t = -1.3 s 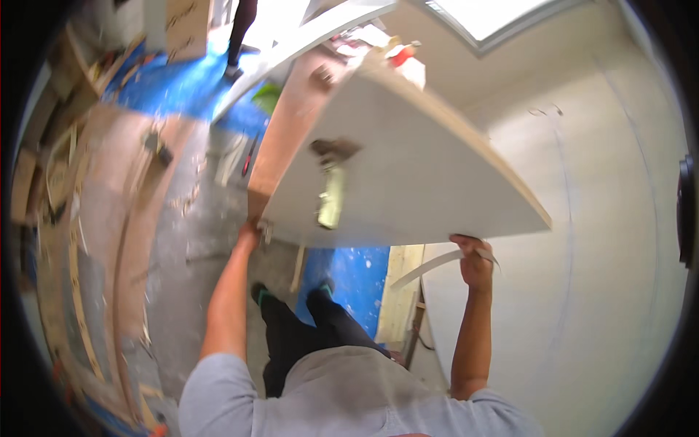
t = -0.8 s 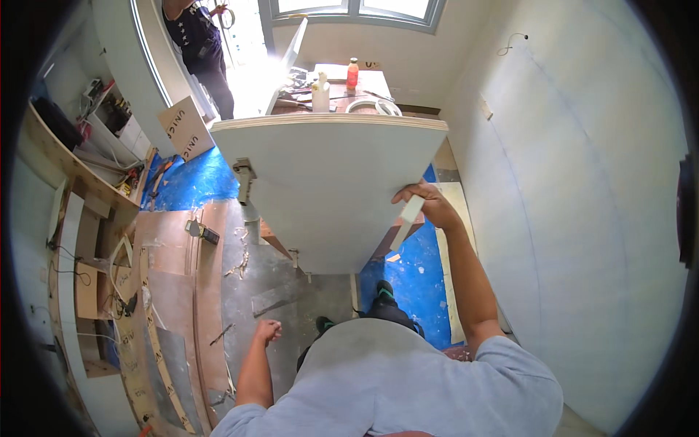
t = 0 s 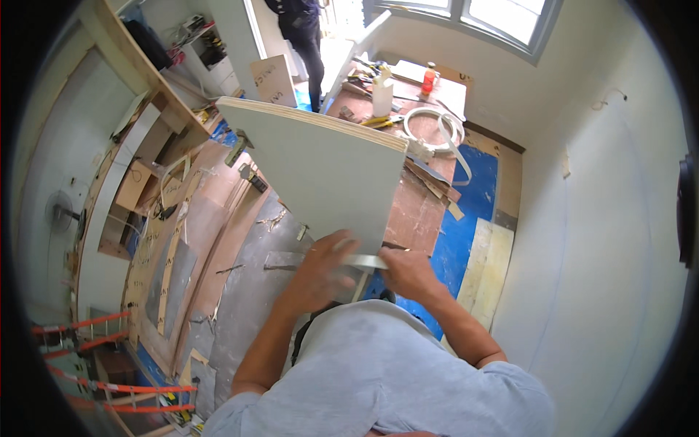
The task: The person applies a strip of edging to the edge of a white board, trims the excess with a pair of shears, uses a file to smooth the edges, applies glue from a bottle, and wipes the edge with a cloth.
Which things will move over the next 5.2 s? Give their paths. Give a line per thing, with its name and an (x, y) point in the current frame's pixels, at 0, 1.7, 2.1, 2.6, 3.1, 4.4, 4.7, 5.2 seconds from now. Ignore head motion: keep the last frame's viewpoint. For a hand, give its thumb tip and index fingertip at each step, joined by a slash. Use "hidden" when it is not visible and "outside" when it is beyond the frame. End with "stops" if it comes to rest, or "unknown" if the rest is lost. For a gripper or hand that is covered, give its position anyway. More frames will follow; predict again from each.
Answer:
short white edging strip: (355, 260) (541, 216) (484, 222) (520, 165) (538, 227) (473, 278) (460, 279) (483, 165)
glue bottle with red label: (428, 80) (428, 80) (428, 80) (428, 80) (419, 77) (439, 320) (403, 318) (265, 310)
left hand: (348, 271)/(347, 245) (429, 262)/(427, 267) (482, 232)/(480, 225) (459, 124)/(457, 125) (427, 84)/(413, 79) (410, 332)/(437, 292) (352, 360)/(368, 307) (251, 326)/(254, 294)
right hand: (387, 270)/(381, 255) (566, 226)/(566, 234) (497, 238)/(497, 244) (558, 203)/(559, 207) (546, 231)/(541, 229) (459, 311)/(411, 282) (430, 296)/(399, 266) (425, 177)/(421, 162)

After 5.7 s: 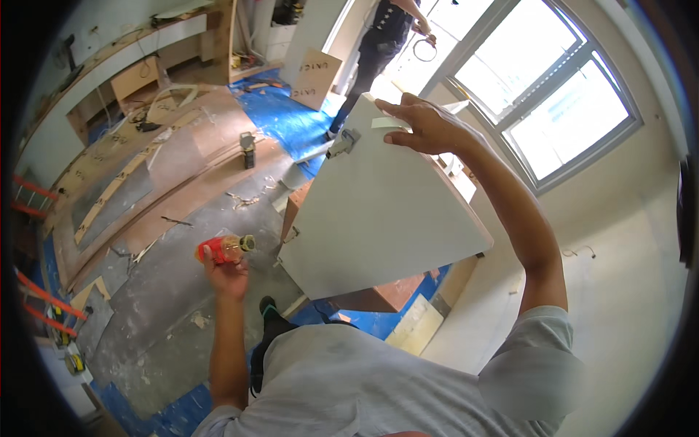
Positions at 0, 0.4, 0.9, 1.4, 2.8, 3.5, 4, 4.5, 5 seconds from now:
short white edging strip: (421, 118) (393, 127) (483, 135) (373, 101) (488, 183) (433, 309) (425, 314) (424, 314) (449, 304)
glue bottle with red label: (224, 249) (215, 229) (228, 205) (233, 177) (222, 161) (344, 30) (386, 36) (367, 36) (370, 34)
left hand: (203, 247)/(220, 238) (200, 224)/(216, 221) (208, 203)/(227, 197) (214, 173)/(230, 167) (200, 156)/(222, 151) (356, 22)/(346, 17) (409, 45)/(386, 17) (388, 40)/(365, 22) (394, 38)/(370, 23)
right hand: (389, 139)/(380, 99) (391, 141)/(369, 103) (457, 131)/(457, 115) (370, 106)/(377, 98) (455, 153)/(453, 140) (447, 275)/(452, 268) (440, 287)/(437, 275) (428, 296)/(430, 282) (458, 301)/(466, 282)

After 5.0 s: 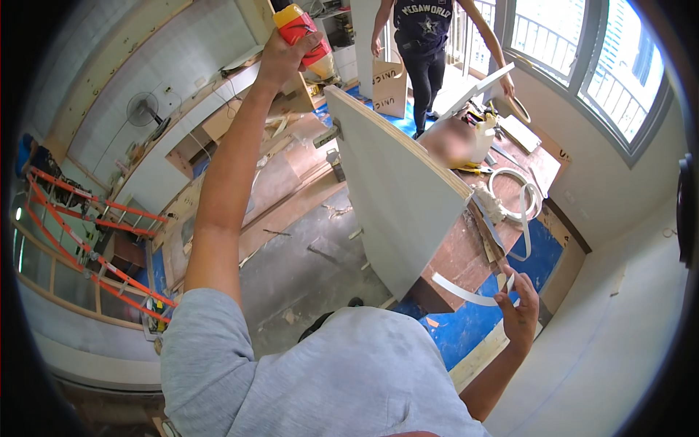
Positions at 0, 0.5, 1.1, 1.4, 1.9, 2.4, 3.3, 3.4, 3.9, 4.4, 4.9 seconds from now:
short white edging strip: (478, 298) (453, 265) (425, 291) stops
glue bottle with red label: (305, 42) (303, 47) (323, 40) (351, 48) (329, 41) (314, 43) (374, 60) (384, 65) (368, 58) (346, 53) (322, 52)
left hand: (322, 34)/(310, 32) (318, 35)/(309, 36) (343, 46)/(327, 28) (365, 52)/(353, 33) (348, 46)/(335, 29) (333, 43)/(321, 30) (386, 70)/(375, 43) (403, 73)/(388, 43) (381, 69)/(370, 40) (373, 63)/(362, 40) (351, 55)/(339, 39)
right hand: (494, 296)/(503, 270) (447, 264)/(457, 242) (431, 248)/(439, 231) stops

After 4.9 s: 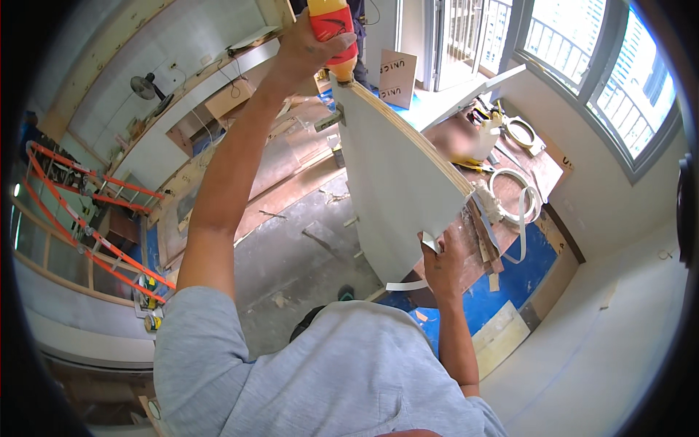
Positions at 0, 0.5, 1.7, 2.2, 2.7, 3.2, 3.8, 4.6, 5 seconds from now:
white board with hinges: (398, 186) (394, 183) (404, 202) (405, 208) (402, 216) (400, 207) (397, 203) stops
short white edging strip: (418, 284) (419, 285) (436, 295) (435, 297) (433, 302) (433, 304) (434, 304) (439, 304) (453, 311)
glue bottle with red label: (333, 35) (340, 30) (433, 83) (482, 115) (482, 127) (480, 117) (455, 96) (398, 53) (387, 56)
left hand: (362, 39)/(351, 23) (366, 36)/(357, 17) (454, 99)/(433, 49) (497, 142)/(480, 85) (500, 140)/(484, 90) (506, 141)/(492, 108) (486, 117)/(470, 86) (431, 65)/(413, 40) (412, 67)/(391, 39)
right hand: (425, 243)/(432, 225) (423, 244)/(431, 228) (437, 248)/(444, 224) (437, 249)/(448, 221) (435, 259)/(449, 221) (429, 260)/(443, 223) (430, 262)/(442, 222) (441, 269)/(442, 239) (463, 299)/(461, 291)

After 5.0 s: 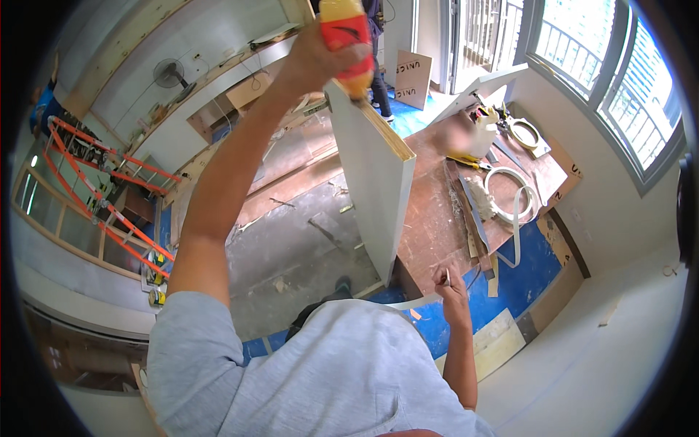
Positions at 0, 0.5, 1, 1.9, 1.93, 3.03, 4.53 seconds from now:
short white edging strip: (426, 297) (408, 329) (417, 338) (371, 296) (371, 296) (280, 194) (251, 187)
glue bottle with red label: (347, 46) (336, 47) (342, 43) (387, 48) (388, 47) (248, 168) (225, 150)
left hand: (366, 53)/(354, 32) (359, 52)/(347, 34) (364, 46)/(356, 30) (390, 64)/(385, 31) (385, 57)/(378, 27) (259, 171)/(252, 162) (233, 152)/(223, 141)
right hand: (438, 286)/(436, 278) (442, 314)/(437, 313) (429, 332)/(437, 319) (390, 314)/(399, 309) (390, 313)/(398, 308) (287, 205)/(288, 200) (265, 201)/(269, 196)

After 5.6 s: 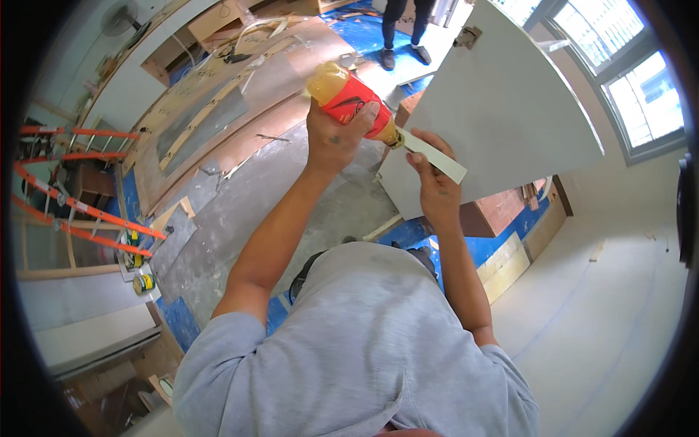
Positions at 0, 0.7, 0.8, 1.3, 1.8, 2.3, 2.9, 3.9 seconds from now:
short white edging strip: (413, 144) (430, 173) (438, 181) (438, 196) (430, 191) (432, 184) (425, 191) (448, 201)
glue bottle with red label: (352, 104) (353, 77) (369, 86) (407, 135) (389, 103) (386, 86) (407, 122) (427, 146)
left hand: (373, 106)/(358, 93) (343, 57)/(356, 61) (369, 74)/(371, 73) (426, 144)/(412, 119) (413, 116)/(391, 93) (410, 106)/(390, 80) (429, 137)/(411, 111) (446, 166)/(438, 144)
right hand: (417, 152)/(419, 136) (454, 130)/(432, 131) (443, 133)/(423, 138) (437, 154)/(425, 160) (432, 161)/(415, 165) (431, 159)/(416, 159) (436, 165)/(422, 150) (458, 186)/(440, 165)

